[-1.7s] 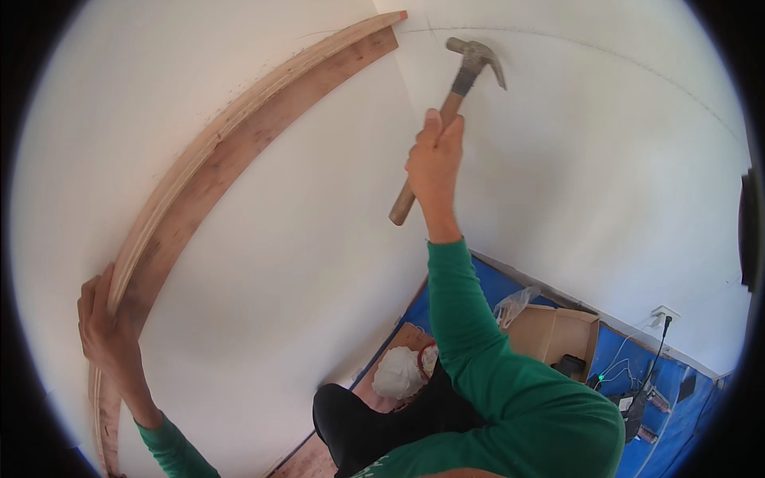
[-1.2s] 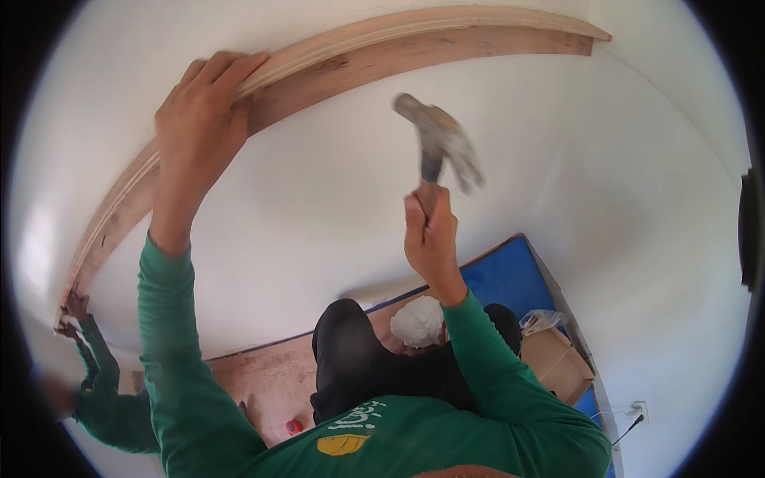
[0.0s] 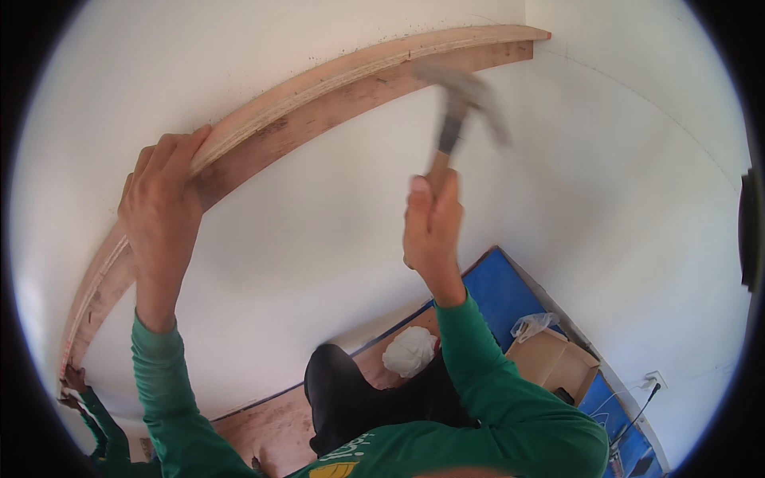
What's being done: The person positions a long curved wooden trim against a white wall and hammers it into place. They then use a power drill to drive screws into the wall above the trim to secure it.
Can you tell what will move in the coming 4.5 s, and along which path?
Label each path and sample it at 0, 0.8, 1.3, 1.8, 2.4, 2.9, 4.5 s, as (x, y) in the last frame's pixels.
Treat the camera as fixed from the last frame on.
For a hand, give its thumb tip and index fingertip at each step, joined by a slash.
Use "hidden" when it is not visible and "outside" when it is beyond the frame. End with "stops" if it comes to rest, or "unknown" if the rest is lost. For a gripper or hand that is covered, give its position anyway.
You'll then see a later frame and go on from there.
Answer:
claw hammer with wooden handle: (447, 141) (448, 167) (360, 210) (346, 165) (319, 242) (268, 238) (238, 208)
long wooden trim: (227, 155) (217, 159) (208, 165) (114, 266) (135, 246) (128, 256) (179, 176)
left hand: (174, 177)/(200, 128) (176, 179)/(199, 133) (183, 175)/(201, 132) (139, 274)/(95, 234) (90, 298)/(85, 276) (90, 297)/(83, 277) (88, 285)/(78, 277)
right hand: (421, 186)/(424, 193) (414, 193)/(422, 196) (349, 231)/(366, 229) (336, 207)/(354, 209) (307, 270)/(311, 258) (294, 269)/(298, 265) (254, 252)/(266, 234)

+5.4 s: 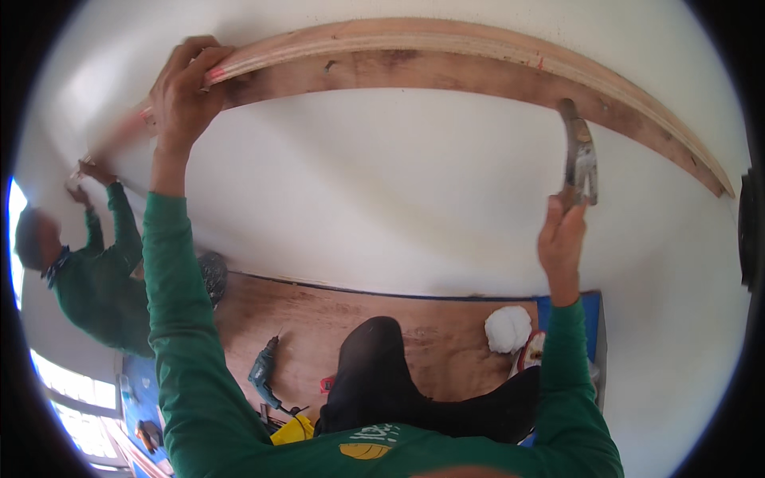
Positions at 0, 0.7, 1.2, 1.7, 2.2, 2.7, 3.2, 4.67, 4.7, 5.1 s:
claw hammer with wooden handle: (574, 179) (422, 136) (441, 136) (462, 261) (412, 141) (349, 145) (202, 137) (192, 156) (185, 173) (166, 184)
long wooden trim: (311, 60) (281, 66) (272, 69) (269, 68) (268, 69) (269, 61) (254, 65) (269, 62) stops
left hand: (214, 72)/(228, 50) (228, 70)/(238, 46) (231, 72)/(239, 49) (231, 71)/(238, 50) (242, 74)/(245, 47) (148, 112)/(147, 94) (146, 107)/(146, 97) (150, 112)/(140, 105) stops
right hand: (546, 199)/(552, 193) (426, 172)/(448, 164) (423, 179)/(442, 169) (425, 176)/(443, 173) (400, 165)/(421, 171) (333, 182)/(357, 178) (222, 155)/(234, 137) (211, 170)/(222, 150) (203, 186)/(214, 165) (189, 194)/(197, 173)

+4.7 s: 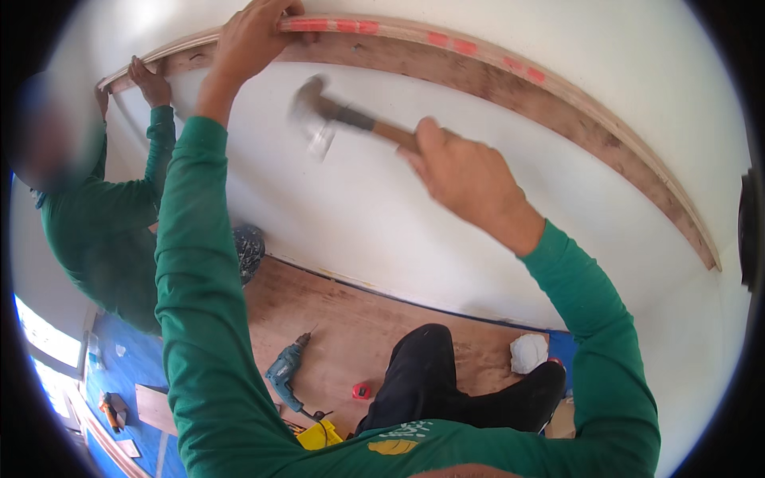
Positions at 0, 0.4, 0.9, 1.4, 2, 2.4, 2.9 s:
claw hammer with wooden handle: (378, 127) (364, 129) (354, 218) (411, 78) (472, 188) (320, 190) (270, 159)
long wooden trim: (490, 69) (491, 66) (495, 66) (497, 69) (463, 53) (442, 48) (427, 51)
right hand: (408, 155)/(432, 138) (410, 158)/(433, 140) (412, 162)/(430, 141) (420, 118)/(445, 109) (466, 216)/(479, 218) (320, 201)/(323, 202) (258, 164)/(259, 167)

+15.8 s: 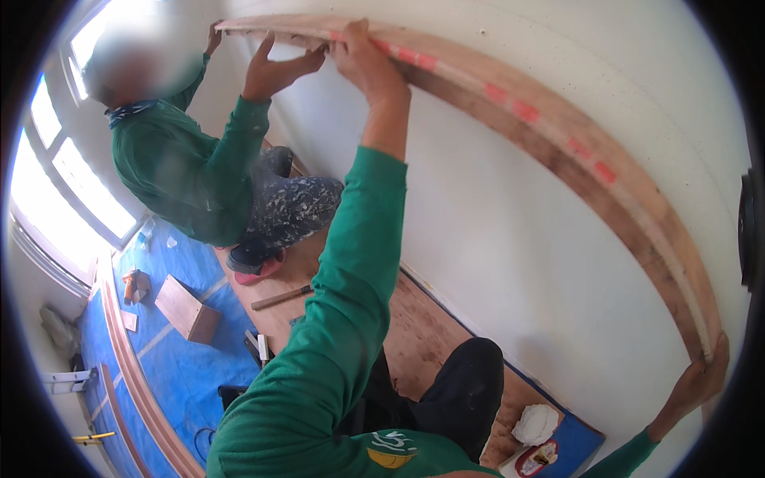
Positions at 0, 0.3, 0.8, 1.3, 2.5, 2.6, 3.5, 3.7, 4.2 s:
long wooden trim: (538, 119) (476, 172) (431, 243) (416, 269) stops
teal corded power drill: (298, 323) (298, 323) (298, 323) (298, 323) (313, 323) (315, 325) outside hidden hidden
left hand: (355, 25)/(358, 21) (320, 78)/(325, 73) (399, 230)/(417, 239) (459, 396)/(448, 382) (313, 336)/(312, 341) (320, 339)/(318, 342) outside outside outside

